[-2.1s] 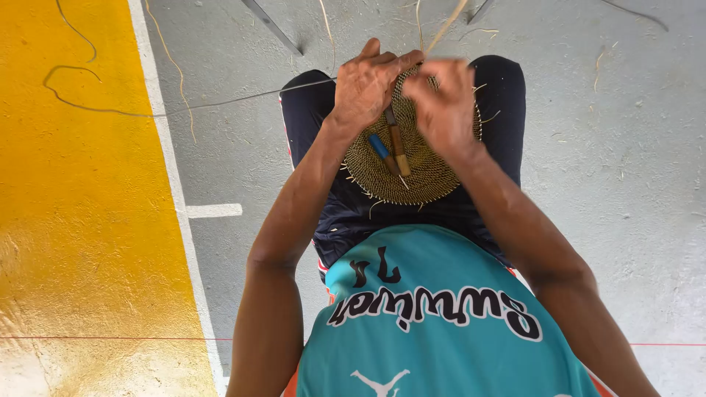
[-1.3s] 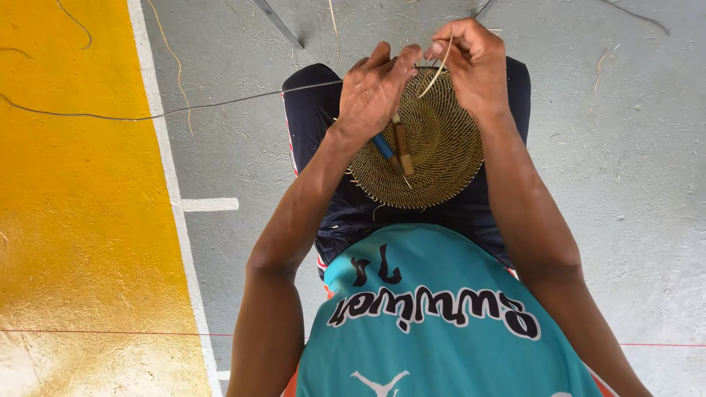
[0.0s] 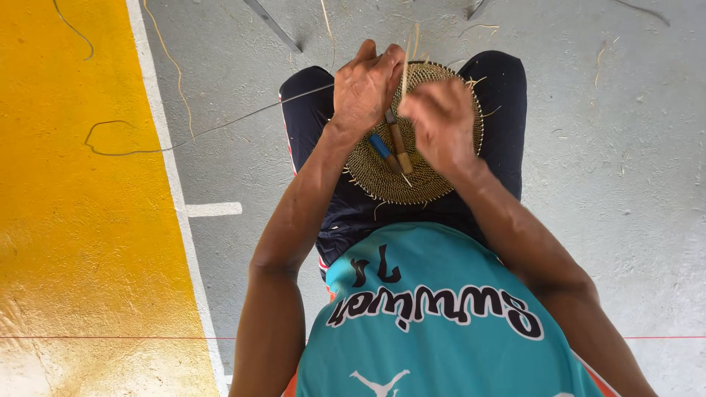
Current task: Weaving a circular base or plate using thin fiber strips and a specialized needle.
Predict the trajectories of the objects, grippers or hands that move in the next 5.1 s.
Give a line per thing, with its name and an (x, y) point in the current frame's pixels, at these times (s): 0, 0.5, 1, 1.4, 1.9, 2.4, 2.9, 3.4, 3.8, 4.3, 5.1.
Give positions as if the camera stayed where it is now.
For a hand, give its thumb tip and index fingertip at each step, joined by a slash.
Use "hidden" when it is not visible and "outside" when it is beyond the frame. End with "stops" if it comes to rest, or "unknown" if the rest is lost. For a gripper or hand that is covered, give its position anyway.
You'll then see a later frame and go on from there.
pale fiber weaving strip: (406, 68) (439, 34) (408, 22) (410, 22) (398, 73) (414, 62) (414, 61) (414, 59) (407, 62) (402, 64) (408, 58)
long dark fiber strand: (193, 138) (169, 128) (178, 131) (172, 128) (180, 128) (165, 139) (184, 133) (180, 136) (185, 133) (181, 142) (176, 148)
left hand: (402, 62)/(394, 60) (402, 70)/(398, 64) (399, 71)/(415, 55) (392, 67)/(409, 44) (393, 77)/(408, 54) (395, 65)/(395, 50) (397, 67)/(392, 56) (397, 66)/(395, 57) (399, 65)/(397, 57) (396, 66)/(394, 55) (394, 66)/(389, 61)
right hand: (415, 100)/(412, 102) (431, 66)/(418, 64) (438, 38)/(434, 32) (405, 67)/(408, 61) (394, 11)/(389, 7) (412, 40)/(409, 40) (415, 44)/(409, 45) (405, 57)/(406, 57) (403, 57)/(407, 58) (405, 53)/(409, 53) (397, 97)/(400, 93)

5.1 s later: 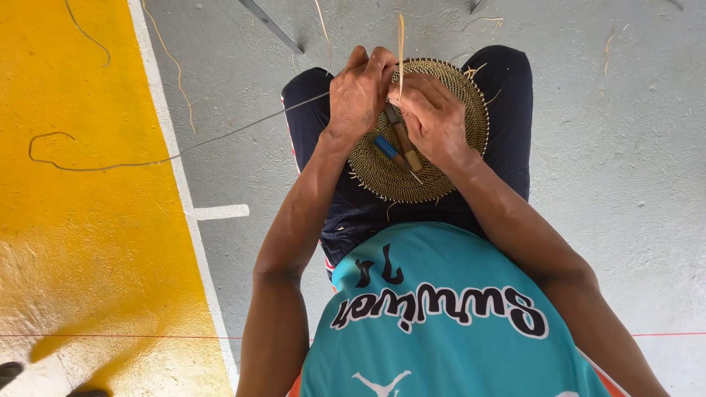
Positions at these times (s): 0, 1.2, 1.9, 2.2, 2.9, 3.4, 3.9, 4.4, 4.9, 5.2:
round woven fiber base: (418, 130) (413, 129) (412, 130) (412, 128) (405, 143) (405, 138) (408, 139) (409, 134) (414, 135) (407, 135)
pale fiber weaving strip: (402, 57) (387, 25) (387, 25) (404, 29) (427, 46) (437, 42) (439, 30) (419, 23) (374, 82) (405, 67)
long dark fiber strand: (180, 154) (182, 147) (191, 144) (177, 134) (178, 153) (173, 160) (185, 131) (166, 132) stops
left hand: (391, 65)/(385, 61) (382, 60)/(391, 43) (384, 61)/(392, 46) (382, 60)/(397, 45) (386, 89)/(362, 81) (394, 73)/(390, 65) (393, 71)/(399, 65) (383, 70)/(406, 51) (389, 80)/(391, 70) (383, 71)/(394, 58)
right hand: (393, 96)/(395, 93) (396, 62)/(400, 58) (398, 67)/(400, 62) (409, 116)/(420, 111) (416, 77)/(426, 75) (418, 76)/(428, 65) (420, 54)/(422, 55) (415, 73)/(413, 69) (372, 85)/(377, 61) (401, 32)/(400, 28)

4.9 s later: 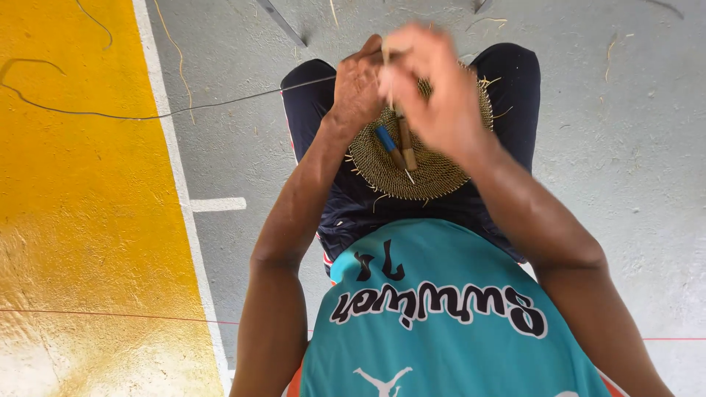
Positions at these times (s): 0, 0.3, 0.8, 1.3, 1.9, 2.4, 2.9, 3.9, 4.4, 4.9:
pale fiber weaving strip: (388, 72) (416, 60) (434, 62) (429, 60) (409, 51) (424, 39) (428, 55) (415, 18) (390, 51) (415, 55)
long dark fiber strand: (171, 114) (166, 111) (186, 121) (170, 128) (186, 118) (178, 123) (181, 127) (200, 124) (170, 130) (192, 132)
left hand: (398, 73)/(401, 63) (393, 63)/(405, 50) (407, 64)/(403, 55) (408, 65)/(402, 56) (403, 56)/(403, 50) (407, 60)/(407, 53) (405, 61)/(406, 50) (397, 59)/(413, 40) (393, 63)/(416, 43) (399, 56)/(396, 50)
right hand: (386, 74)/(393, 50) (415, 24)/(415, 19) (429, 27)/(429, 27) (422, 40)/(422, 39) (412, 86)/(417, 91) (413, 66)/(417, 62) (419, 82)/(413, 79) (419, 59)/(414, 62) (412, 5)/outside (419, 31)/(418, 29)

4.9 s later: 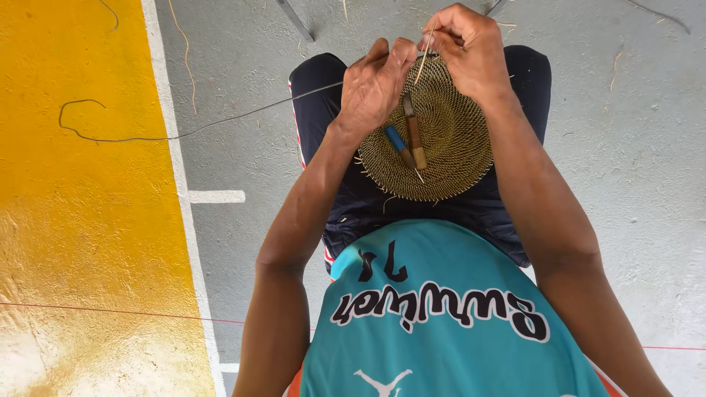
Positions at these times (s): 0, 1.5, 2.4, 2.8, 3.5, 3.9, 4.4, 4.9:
pale fiber weaving strip: (424, 57) (415, 33) (421, 17) (424, 53) (424, 55) (422, 64) (427, 51) (429, 39)
long dark fiber strand: (196, 130) (194, 131) (203, 132) (170, 100) (211, 129) (176, 113) (206, 118) (178, 107)
left hand: (407, 57)/(405, 52) (402, 62)/(403, 57) (397, 53)/(412, 35) (399, 52)/(419, 33) (402, 60)/(407, 39) (405, 60)/(412, 44) (416, 59)/(415, 50) (414, 59)/(419, 47)
right hand: (428, 33)/(428, 31) (427, 59)/(419, 57) (402, 91)/(401, 96) outside (424, 29)/(425, 27) (420, 42)/(423, 40) (436, 73)/(438, 63) (441, 18)/(443, 19)

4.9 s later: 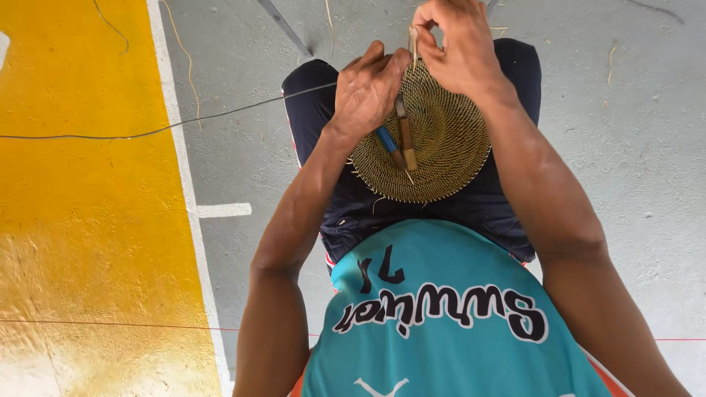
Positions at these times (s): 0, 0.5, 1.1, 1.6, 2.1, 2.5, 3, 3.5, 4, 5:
round woven fiber base: (420, 131) (421, 132) (419, 131) (419, 133) (417, 146) (421, 145) (417, 144) (418, 139) (424, 139) (418, 141)
pale fiber weaving strip: (414, 47) (408, 53) (406, 68) (400, 33) (444, 90) (439, 83) (448, 81) (444, 27) (422, 31) (420, 69)
long dark fiber strand: (174, 125) (194, 134) (173, 150) (192, 136) (175, 109) (219, 227) (176, 170) (205, 144) (178, 138) (173, 149)
left hand: (400, 67)/(404, 55) (395, 69)/(413, 48) (393, 75)/(407, 56) (386, 69)/(390, 62) (416, 81)/(389, 63) (398, 90)/(379, 78) (399, 85)/(386, 75) (402, 79)/(408, 70) (398, 75)/(416, 53) (400, 75)/(406, 54)
right hand: (424, 26)/(426, 27) (409, 76)/(411, 68) (395, 114)/(401, 93) (417, 53)/(402, 51) (436, 81)/(438, 73) (438, 79)/(436, 77) (430, 77)/(439, 75) (428, 56)/(431, 63) (420, 80)/(417, 72) (425, 48)/(427, 40)

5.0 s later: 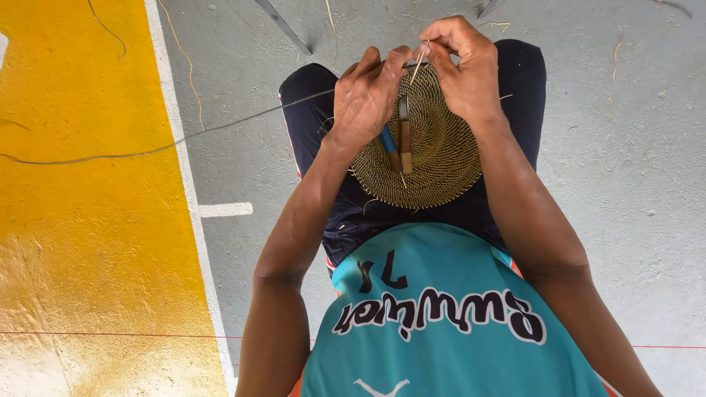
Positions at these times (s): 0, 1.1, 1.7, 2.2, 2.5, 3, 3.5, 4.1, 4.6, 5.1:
pale fiber weaving strip: (419, 63) (413, 56) (422, 44) (406, 17) (405, 18) (429, 56) (419, 62) (416, 68) (412, 54) (423, 45)
long dark fiber strand: (171, 146) (209, 143) (172, 153) (185, 161) (173, 161) (166, 96) (171, 137) (170, 116) (203, 140) (170, 136)
left hand: (399, 68)/(404, 48) (405, 72)/(406, 56) (400, 70)/(402, 60) (394, 70)/(412, 50) (393, 64)/(406, 43) (398, 66)/(419, 52) (398, 71)/(405, 51) stops
right hand: (424, 41)/(426, 33) (408, 80)/(412, 74) (427, 66)/(428, 64) (429, 27)/(428, 9) (404, 68)/(408, 63) (435, 20)/(437, 18) (419, 43)/(419, 35) (415, 51)/(416, 48) (417, 72)/(423, 61) (409, 76)/(414, 64)

